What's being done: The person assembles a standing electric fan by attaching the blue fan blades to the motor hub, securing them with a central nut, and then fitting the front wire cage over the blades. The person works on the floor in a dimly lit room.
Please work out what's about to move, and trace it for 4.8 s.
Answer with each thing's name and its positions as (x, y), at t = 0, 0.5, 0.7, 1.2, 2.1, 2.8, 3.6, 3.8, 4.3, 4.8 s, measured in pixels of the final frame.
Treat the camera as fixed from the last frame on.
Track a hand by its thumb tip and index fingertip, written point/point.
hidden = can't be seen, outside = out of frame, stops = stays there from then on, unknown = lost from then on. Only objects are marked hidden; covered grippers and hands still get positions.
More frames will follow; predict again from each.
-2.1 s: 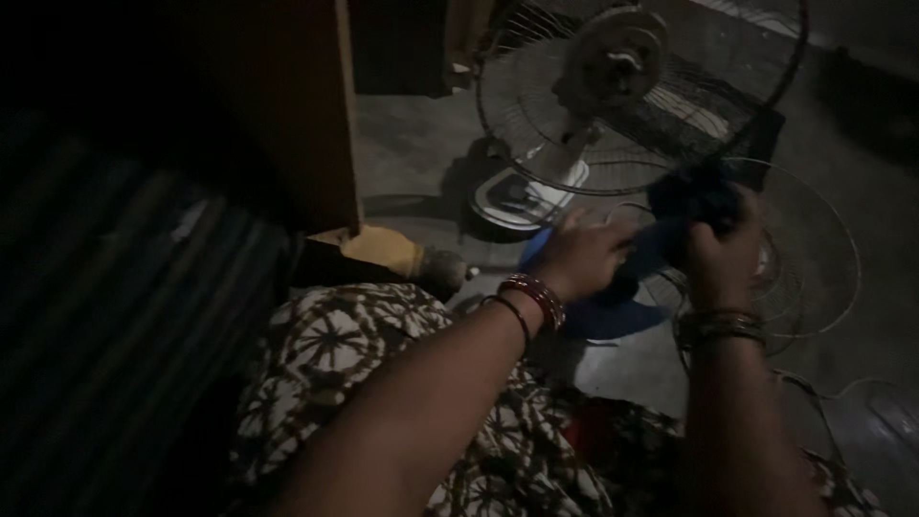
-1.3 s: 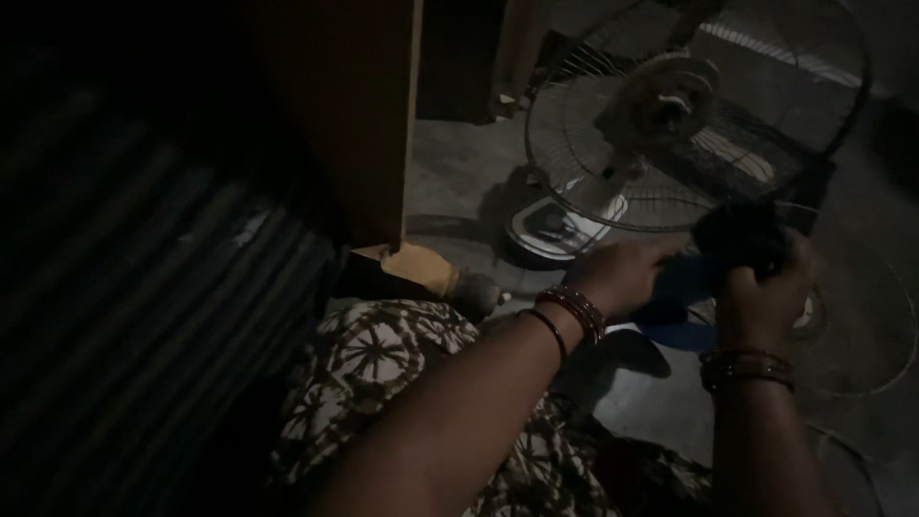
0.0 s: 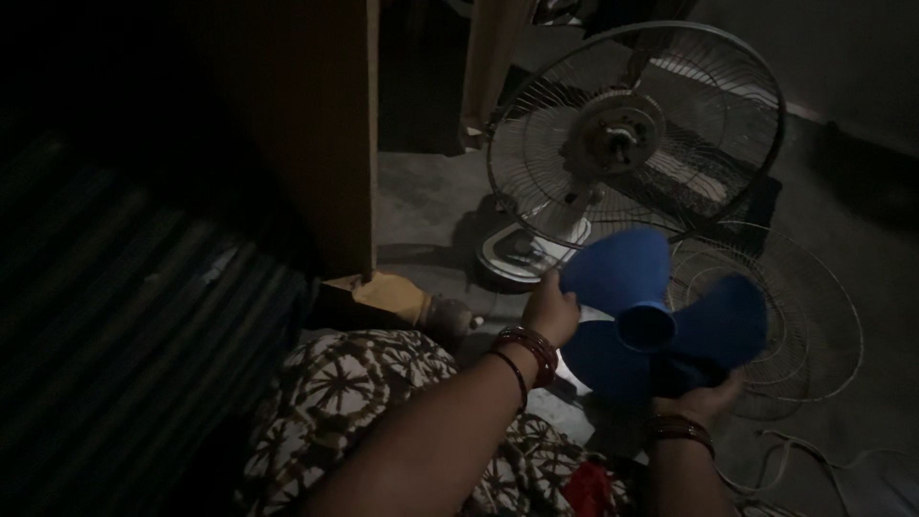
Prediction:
blue three-blade fan propeller: (648, 326) (637, 333) (651, 316) (639, 316) (619, 326) (631, 400) (622, 417) (610, 403) (628, 332) (620, 331)
dark blue cloth: (686, 376) (713, 329) (712, 293) (666, 247) (720, 330) (676, 288) (630, 360) (628, 344) (735, 375) (643, 382)
left hand: (574, 292)/(561, 270) (660, 351)/(699, 294) (635, 303)/(665, 283) (622, 293)/(646, 277) (599, 278)/(608, 258) (604, 338)/(615, 318) (594, 406)/(585, 363) (584, 404)/(569, 384) (570, 315)/(572, 314) (583, 292)/(579, 291)
right hand: (738, 365)/(713, 344) (726, 334)/(743, 321) (728, 302)/(742, 292) (673, 252)/(686, 240) (779, 330)/(765, 320) (696, 278)/(708, 269) (649, 349)/(656, 350) (647, 328)/(647, 326) (792, 388)/(766, 376) (696, 345)/(674, 353)

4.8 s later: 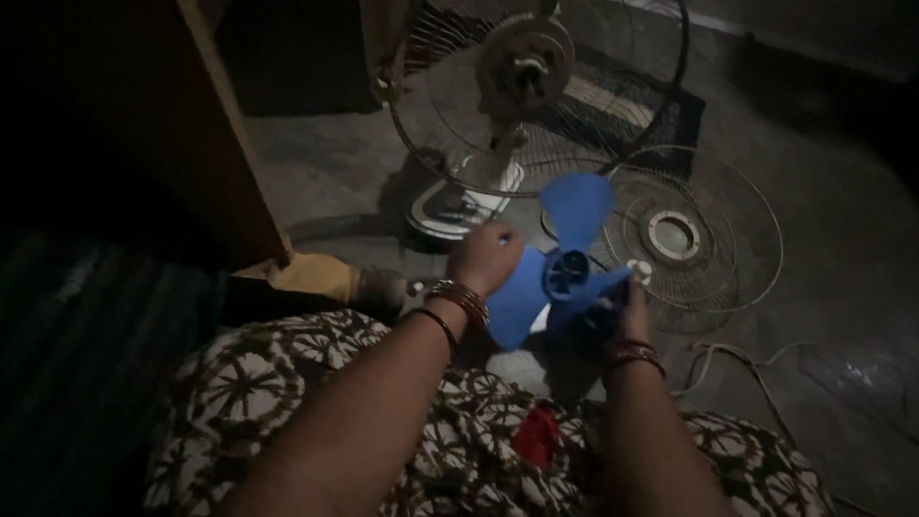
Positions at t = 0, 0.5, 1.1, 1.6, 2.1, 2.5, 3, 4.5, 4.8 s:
blue three-blade fan propeller: (567, 271) (649, 258) (647, 265) (628, 255) stops
dark blue cloth: (592, 319) (647, 326) (697, 300) (489, 230) (500, 245) (520, 268) (580, 262) (431, 83) (449, 199)
electric fan body with rear wire cage: (524, 75) (524, 75) (524, 75) (513, 91) (523, 110) (534, 136) (527, 124) (509, 113) (509, 117)
left hand: (517, 240)/(515, 238) (537, 263)/(549, 235) (483, 228)/(484, 222) (439, 215)/(420, 199) (476, 262)/(442, 235) (488, 291)/(463, 265) (428, 232)/(428, 239) (373, 112)/(388, 111) (381, 111)/(389, 113)
right hand: (639, 277)/(619, 287) (685, 314)/(669, 308) (708, 285)/(728, 298) (484, 223)/(503, 220) (490, 249)/(499, 233) (511, 280)/(525, 265) (584, 254)/(597, 249) (413, 143)/(425, 88) (453, 245)/(447, 211)

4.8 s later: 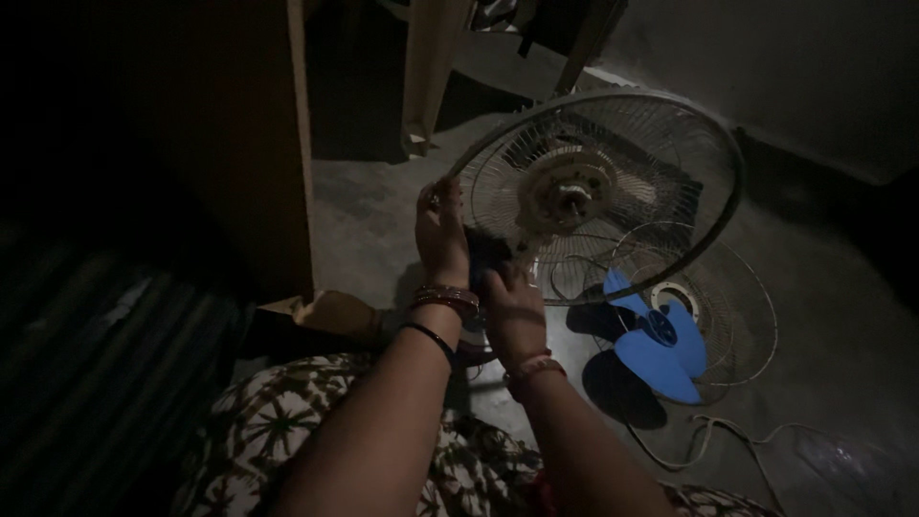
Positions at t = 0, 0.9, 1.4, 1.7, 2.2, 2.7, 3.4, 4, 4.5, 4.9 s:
dark blue cloth: (490, 258) (568, 186) (557, 247) (606, 255) (604, 210) (634, 120) (662, 259) (597, 316) (490, 332) (548, 335)
left hand: (450, 180)/(447, 178) (450, 182)/(445, 180) (449, 180)/(448, 175) (450, 180)/(446, 177) (456, 188)/(455, 184) (449, 193)/(450, 183) (452, 187)/(453, 182) (449, 184)/(456, 179) (450, 185)/(460, 176) (412, 231)/(425, 227)
right hand: (488, 301)/(487, 270) (569, 212)/(615, 176) (567, 227)/(551, 231) (621, 249)/(635, 251) (609, 239)/(621, 210) (656, 123)/(681, 84) (652, 275)/(696, 259) (584, 323)/(618, 318) (470, 371)/(469, 345) (556, 353)/(563, 339)

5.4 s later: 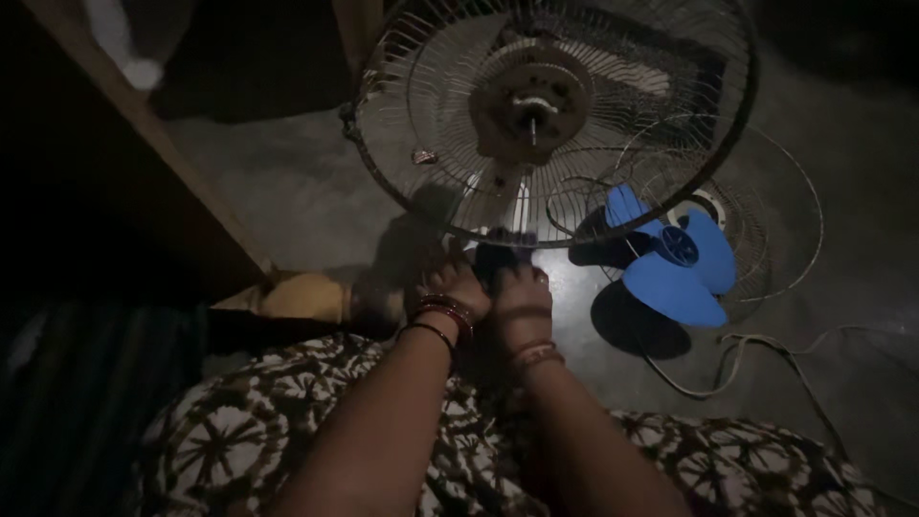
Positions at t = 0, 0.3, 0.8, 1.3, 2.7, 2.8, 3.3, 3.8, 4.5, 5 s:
dark blue cloth: (503, 254) (504, 247) (504, 269) (507, 258) (483, 235) (480, 241) (500, 269) (516, 216) (512, 278) (508, 237)
electric fan body with rear wire cage: (528, 112) (528, 107) (529, 110) (530, 109) (529, 107) (532, 111) (519, 109) (522, 103) (534, 100) (536, 95)
left hand: (492, 289)/(451, 241) (482, 291)/(456, 258) (484, 291)/(455, 261) (489, 285)/(465, 265) (461, 293)/(427, 246) (462, 278)/(427, 245) (486, 300)/(450, 234) (488, 307)/(455, 255) (496, 289)/(465, 249) (484, 288)/(478, 266)
right hand: (498, 294)/(503, 282) (492, 283)/(506, 285) (503, 293)/(509, 289) (502, 282)/(505, 255) (445, 260)/(439, 253) (445, 273)/(441, 260) (486, 296)/(485, 267) (502, 203)/(529, 212) (513, 284)/(505, 266) (487, 293)/(497, 265)

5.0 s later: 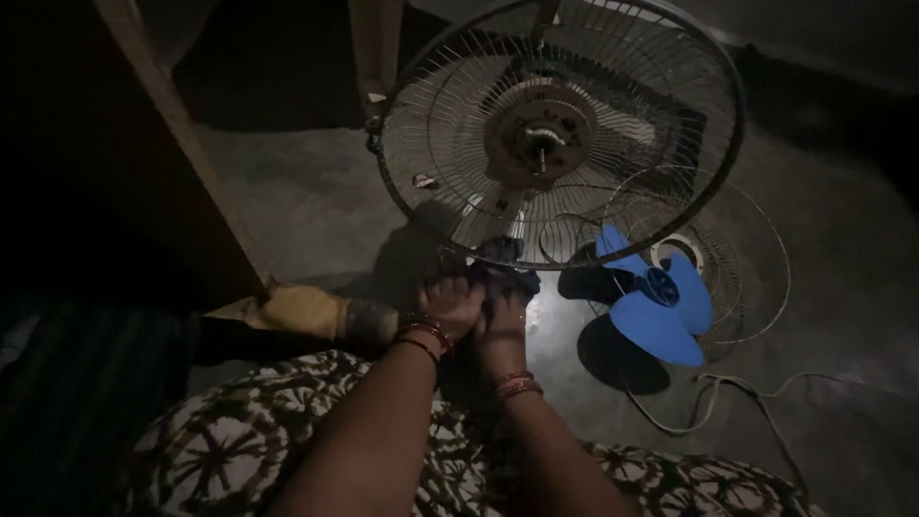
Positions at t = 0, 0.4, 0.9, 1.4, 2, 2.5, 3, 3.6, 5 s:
dark blue cloth: (504, 267) (496, 261) (497, 260) (492, 262) (497, 279) (553, 290) (493, 260) (484, 270) (450, 267)
left hand: (478, 315)/(472, 294) (485, 291)/(458, 282) (488, 288)/(459, 288) (492, 284)/(454, 270) (487, 299)/(480, 275) (471, 307)/(448, 275) (472, 313)/(450, 285) (463, 286)/(438, 260) (427, 262)/(422, 273)
right hand: (481, 320)/(491, 293) (490, 289)/(494, 291) (488, 300)/(495, 294) (477, 305)/(487, 295) (481, 318)/(485, 292) (556, 291)/(559, 282) (473, 289)/(483, 286) (462, 289)/(481, 290) (441, 296)/(446, 288)

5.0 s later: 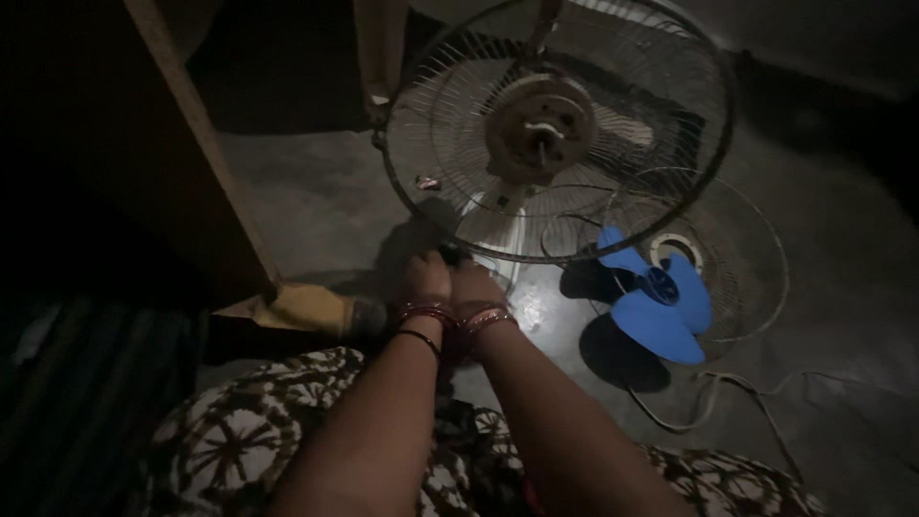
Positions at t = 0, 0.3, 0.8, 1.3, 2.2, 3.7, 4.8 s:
dark blue cloth: (455, 258) (455, 264) (509, 263) (495, 263) (514, 260) (586, 277) (548, 303)
left hand: (432, 254)/(427, 265) (457, 262)/(444, 266) (463, 311)/(450, 273) (469, 326)/(453, 271) (483, 316)/(452, 281) (493, 302)/(454, 257) (449, 265)/(425, 247)
right hand: (447, 288)/(452, 279) (453, 300)/(466, 273) (495, 295)/(491, 275) (461, 270)/(470, 270) (501, 281)/(508, 277) (566, 288)/(581, 266) (544, 315)/(555, 293)

